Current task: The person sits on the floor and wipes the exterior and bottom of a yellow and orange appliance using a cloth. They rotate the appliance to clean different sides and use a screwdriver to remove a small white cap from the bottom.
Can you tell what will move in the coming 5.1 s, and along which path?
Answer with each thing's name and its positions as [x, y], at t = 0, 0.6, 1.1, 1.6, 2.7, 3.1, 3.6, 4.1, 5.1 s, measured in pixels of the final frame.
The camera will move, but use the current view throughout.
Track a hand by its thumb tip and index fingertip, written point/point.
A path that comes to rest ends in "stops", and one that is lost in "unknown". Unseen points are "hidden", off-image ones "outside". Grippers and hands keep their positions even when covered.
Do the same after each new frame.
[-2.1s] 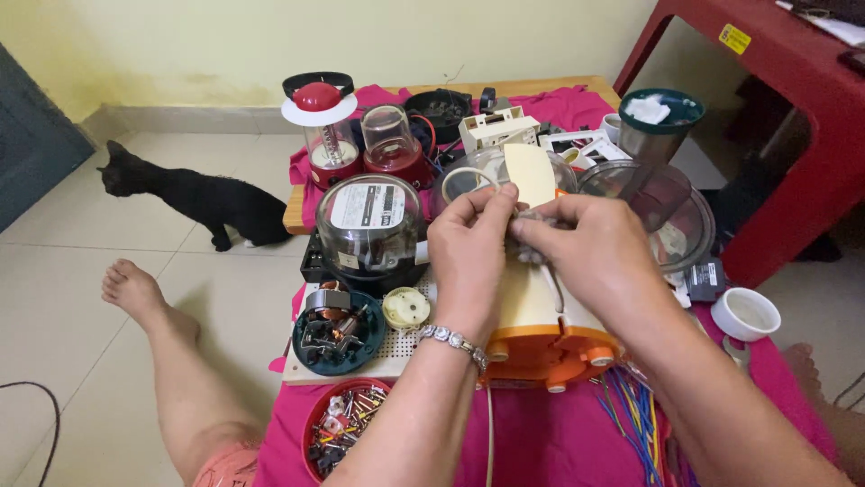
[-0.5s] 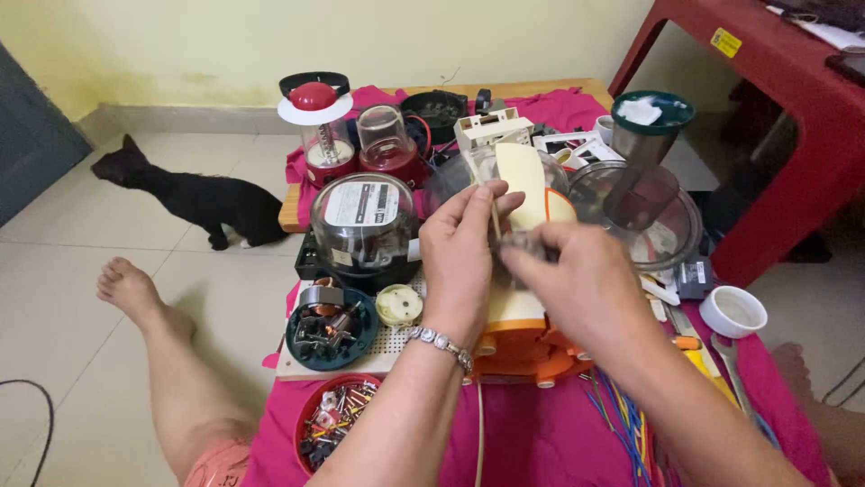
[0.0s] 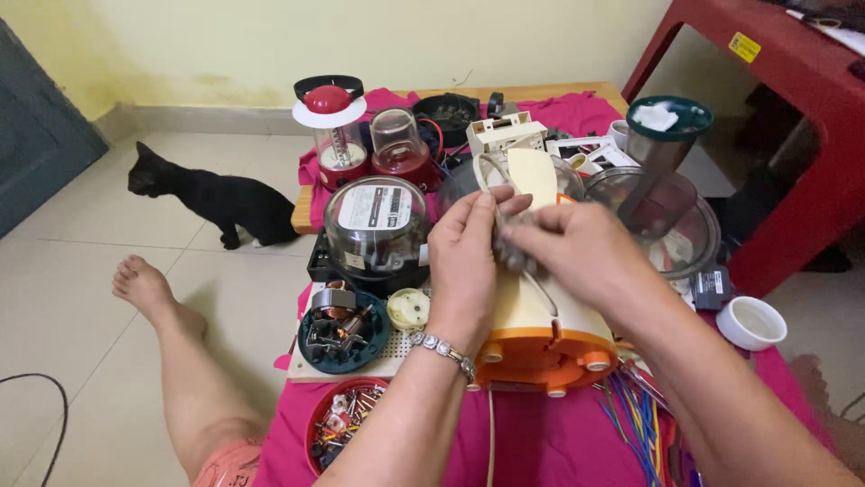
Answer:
small gray cloth: [515, 243] [504, 245] [546, 266] [550, 317] [486, 249] [479, 236] [451, 220] [451, 215] [551, 216]
cream power cord: [489, 192] [477, 200] [470, 210] [473, 217] [454, 200] [447, 192] [434, 180] [437, 176] [540, 250]
left hand: [482, 198]/[504, 187] [466, 198]/[492, 192] [456, 199]/[481, 194] [458, 203]/[482, 199] [446, 198]/[465, 190] [444, 194]/[453, 176] [384, 196]/[437, 176] [398, 189]/[441, 173] [547, 265]/[539, 256]
right hand: [508, 238]/[512, 249] [503, 247]/[496, 234] [547, 273]/[538, 259] [546, 325]/[546, 319] [488, 250]/[483, 241] [474, 243]/[466, 222] [453, 224]/[454, 208] [448, 218]/[454, 201] [566, 211]/[547, 202]

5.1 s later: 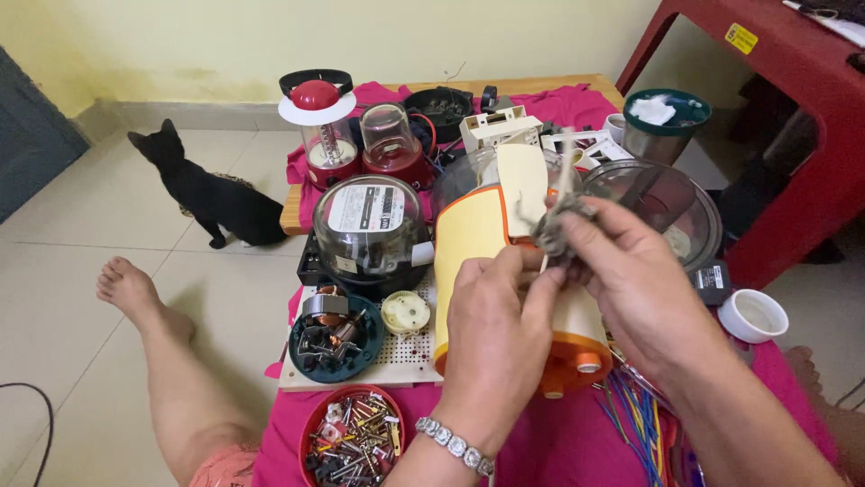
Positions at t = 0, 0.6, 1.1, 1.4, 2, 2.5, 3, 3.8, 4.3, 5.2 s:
small gray cloth: [558, 227] [586, 184] [542, 219] [576, 171] [580, 152] [528, 220] [523, 236] [585, 137] [589, 156] [542, 213]
cream power cord: [546, 262] [557, 238] [535, 253] [544, 240] [547, 227] [526, 256] [531, 195] [555, 184] [575, 210] [511, 232]
left hand: [554, 279]/[545, 269] [548, 281]/[558, 292] [535, 278]/[545, 292] [537, 276]/[549, 290] [533, 279]/[544, 290] [524, 280]/[528, 273] [516, 278]/[518, 289] [544, 210]/[554, 211] [560, 258]/[566, 273] [495, 237]/[500, 260]
right hand: [574, 222]/[553, 212] [593, 157]/[569, 164] [547, 211]/[525, 218] [577, 170]/[556, 175] [587, 123]/[569, 130] [529, 217]/[510, 226] [511, 252]/[497, 249] [591, 124]/[567, 128] [609, 132]/[583, 139] [570, 193]/[538, 218]

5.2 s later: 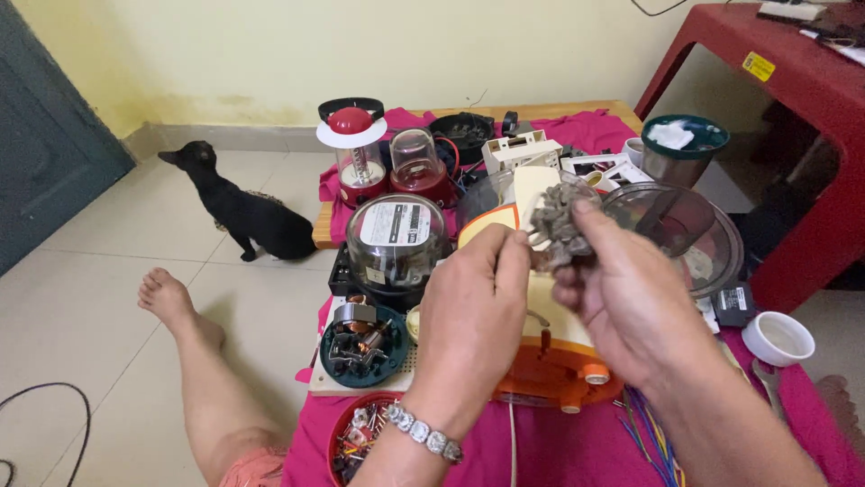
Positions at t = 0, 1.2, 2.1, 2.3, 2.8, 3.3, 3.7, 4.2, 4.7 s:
small gray cloth: [561, 223] [543, 220] [526, 233] [529, 241] [548, 248] [540, 255] [597, 218] [566, 217] [585, 271]
cream power cord: [531, 239] [541, 236] [522, 261] [527, 265] [544, 290] [531, 288] [568, 280] [549, 251] [437, 247]
left hand: [517, 243]/[521, 266] [535, 257]/[525, 275] [515, 298]/[511, 317] [519, 299]/[520, 301] [524, 351]/[515, 366] [532, 318]/[525, 345] [540, 340]/[514, 398] [523, 299]/[532, 329] [399, 255]/[414, 288]
right hand: [587, 204]/[557, 227] [557, 202]/[542, 197] [544, 205]/[515, 221] [536, 217]/[511, 223] [577, 214]/[537, 216] [534, 244]/[506, 258] [613, 184]/[586, 189] [578, 192]/[554, 194] [586, 249]/[549, 269]

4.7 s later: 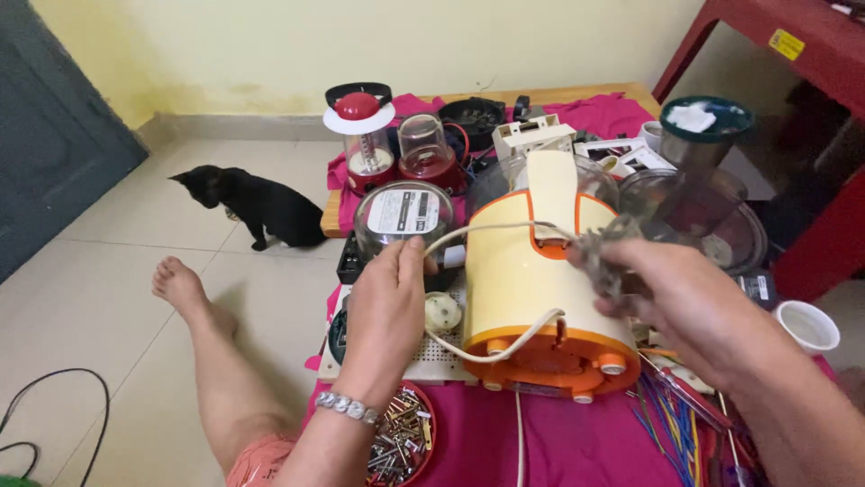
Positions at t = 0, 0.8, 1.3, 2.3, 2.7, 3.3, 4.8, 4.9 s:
yellow and orange juicer appliance: [546, 271] [584, 280] [568, 276] [559, 285] stops
small gray cloth: [608, 261] [614, 324] [625, 326] [608, 295] [643, 336] [627, 307] [618, 316] [631, 332]
cream power cord: [453, 235] [488, 259] stops
left hand: [414, 243]/[429, 277] [571, 334]/[568, 289] [562, 328]/[569, 289] [564, 334]/[565, 286] [558, 327]/[560, 285] [556, 330]/[543, 264] [543, 329]/[539, 276] [542, 326]/[536, 274]
right hand: [610, 238]/[569, 259] [619, 340]/[613, 312] [633, 345]/[629, 324] [586, 290]/[583, 277] [632, 348]/[631, 330] [618, 315]/[617, 302] [604, 315]/[591, 299] [623, 340]/[622, 326]

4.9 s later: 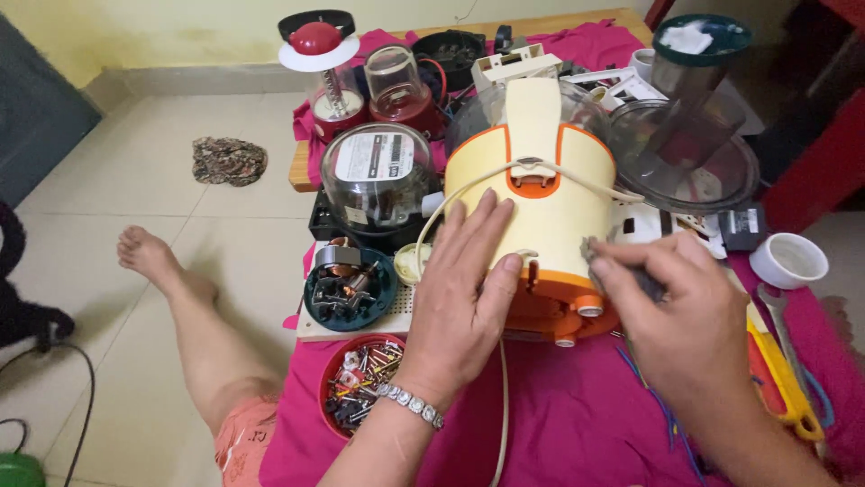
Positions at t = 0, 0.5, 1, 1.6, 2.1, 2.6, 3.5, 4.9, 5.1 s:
yellow and orange juicer appliance: [531, 212] [528, 217] [531, 216] [534, 219] [545, 224] [606, 252] [565, 247] [585, 247] [593, 248]
small gray cloth: [611, 262] [615, 298] [629, 320] hidden hidden hidden hidden hidden [773, 185]
left hand: [516, 261]/[509, 206] [518, 273]/[511, 215] [490, 321]/[384, 250] [502, 304]/[464, 220] [496, 290]/[463, 205] [482, 230]/[476, 159] [459, 161]/[471, 176] [488, 150]/[493, 182] [487, 114]/[504, 129]
right hand: [602, 271]/[602, 257] [609, 312]/[611, 284] [579, 345]/[620, 282] [566, 328]/[620, 231] [591, 328]/[646, 222] [671, 283]/[679, 251] [654, 160]/[649, 226] [738, 135]/[742, 248] [791, 171]/[749, 139]

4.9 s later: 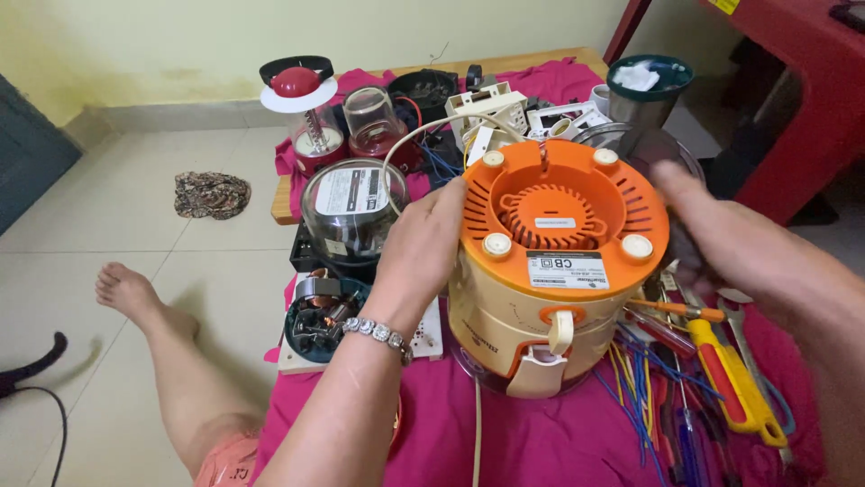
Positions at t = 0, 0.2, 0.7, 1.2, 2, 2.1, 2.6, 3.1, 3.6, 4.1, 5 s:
small gray cloth: hidden [705, 208] [654, 212] [680, 240] [640, 165] [628, 150] [589, 152] [549, 146] [546, 153] [543, 142] [528, 140]
left hand: [456, 184]/[464, 212] [453, 153]/[471, 164] [487, 177]/[494, 171] [484, 177]/[491, 172] [483, 179]/[486, 171] [482, 181]/[486, 172] [481, 177]/[489, 170] [473, 176]/[482, 168] [480, 176]/[489, 166] [453, 163]/[489, 149] [477, 183]/[498, 157]
right hand: [672, 166]/[685, 264] [716, 196]/[682, 169] [686, 223]/[667, 226] [663, 251]/[674, 252] [648, 155]/[632, 156] [630, 147]/[611, 148] [601, 149]/[603, 148] [553, 137]/[561, 130] [551, 142]/[550, 131] [559, 139]/[554, 128] [538, 147]/[532, 136]

